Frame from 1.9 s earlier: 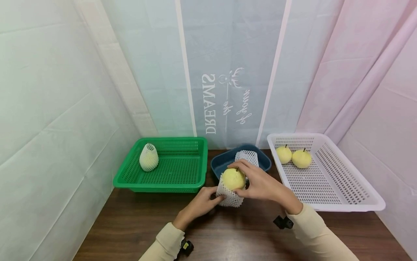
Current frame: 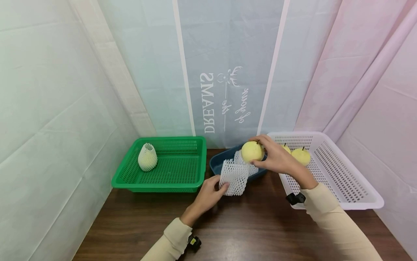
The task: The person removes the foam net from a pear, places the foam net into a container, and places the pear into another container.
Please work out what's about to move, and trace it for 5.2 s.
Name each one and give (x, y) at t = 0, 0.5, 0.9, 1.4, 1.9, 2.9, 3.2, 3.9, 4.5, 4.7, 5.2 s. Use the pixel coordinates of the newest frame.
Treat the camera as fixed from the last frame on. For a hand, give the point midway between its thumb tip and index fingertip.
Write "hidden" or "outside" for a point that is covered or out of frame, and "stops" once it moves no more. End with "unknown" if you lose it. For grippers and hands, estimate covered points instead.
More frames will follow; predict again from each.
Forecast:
yellow pear: (252, 152) (259, 148) (264, 146) (271, 144) (277, 145) (286, 150) (287, 153) (287, 158) (287, 160) stops
white foam net: (234, 178) (235, 172) (235, 169) (235, 166) stops
left hand: (233, 184) (234, 179) (231, 180) (233, 176) (234, 172) (234, 168) (232, 163) (231, 160) (241, 169) (244, 170) (247, 172)
right hand: (254, 153) (261, 147) (268, 145) (274, 144) (280, 143) (290, 148) (290, 151) (289, 158) (289, 160) (289, 162) (290, 164)

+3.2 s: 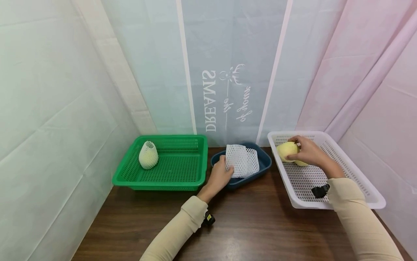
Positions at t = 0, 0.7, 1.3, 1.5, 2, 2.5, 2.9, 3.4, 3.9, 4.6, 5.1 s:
yellow pear: (289, 152) (289, 157) (288, 160) (288, 160) (288, 162) (288, 162) (288, 161) (288, 162) stops
left hand: (234, 162) (233, 158) (242, 167) (245, 169) (248, 171) (249, 170) (249, 170) (249, 171) (246, 171) (245, 171) (243, 171)
right hand: (292, 150) (291, 157) (291, 160) (291, 161) (292, 164) (292, 163) (292, 163) (292, 163) (291, 162) (290, 155) (287, 153)

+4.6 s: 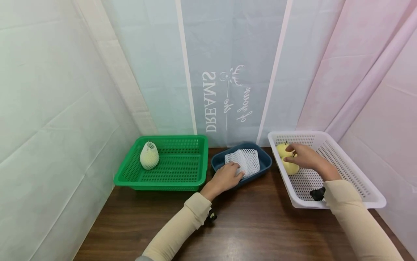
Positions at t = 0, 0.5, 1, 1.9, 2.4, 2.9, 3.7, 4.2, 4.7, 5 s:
left hand: (246, 172) (243, 172) (238, 174) (227, 170) (222, 167) (215, 165) (200, 160) (189, 155) (179, 154) (173, 152)
right hand: (290, 156) (287, 154) (281, 154) (264, 156) (255, 157) (240, 160) (224, 159) (217, 158) (214, 155) (213, 154)

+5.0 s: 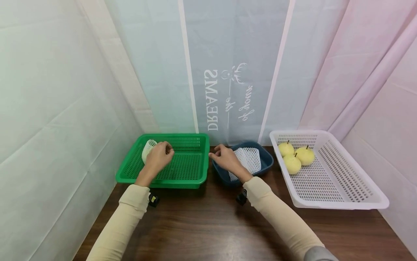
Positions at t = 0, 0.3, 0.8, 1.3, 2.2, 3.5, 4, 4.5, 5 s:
left hand: (174, 150) (171, 149) (165, 146) (160, 143) (155, 142) (155, 144) (154, 150) (157, 152) (157, 153)

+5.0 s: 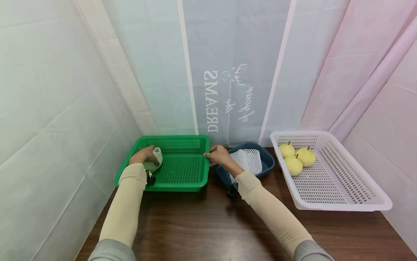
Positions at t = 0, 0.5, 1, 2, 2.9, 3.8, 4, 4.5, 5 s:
pear wrapped in foam net: (154, 159) (156, 159) (158, 159) (162, 157) (170, 155) (182, 153) (185, 152) (189, 153) (192, 153)
left hand: (157, 155) (159, 157) (163, 155) (167, 152) (175, 150) (187, 148) (190, 148) (195, 148) (198, 148)
right hand: (209, 154) (208, 155) (207, 156) (209, 153) (210, 154) (203, 155) (200, 155) stops

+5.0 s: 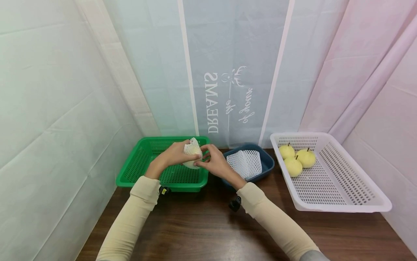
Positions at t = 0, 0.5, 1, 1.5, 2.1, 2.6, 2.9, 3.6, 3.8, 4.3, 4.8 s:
pear wrapped in foam net: (192, 154) (196, 151) (201, 150) (205, 150) (210, 152) (214, 156) (216, 160) (221, 166) (222, 168) (224, 177) (227, 184)
left hand: (198, 148) (200, 147) (207, 150) (208, 152) (212, 154) (216, 159) (218, 162) (223, 169) (224, 172) (227, 180) (230, 187)
right hand: (198, 157) (203, 155) (210, 153) (214, 153) (220, 155) (224, 160) (226, 163) (231, 170) (232, 172) (236, 181) (239, 188)

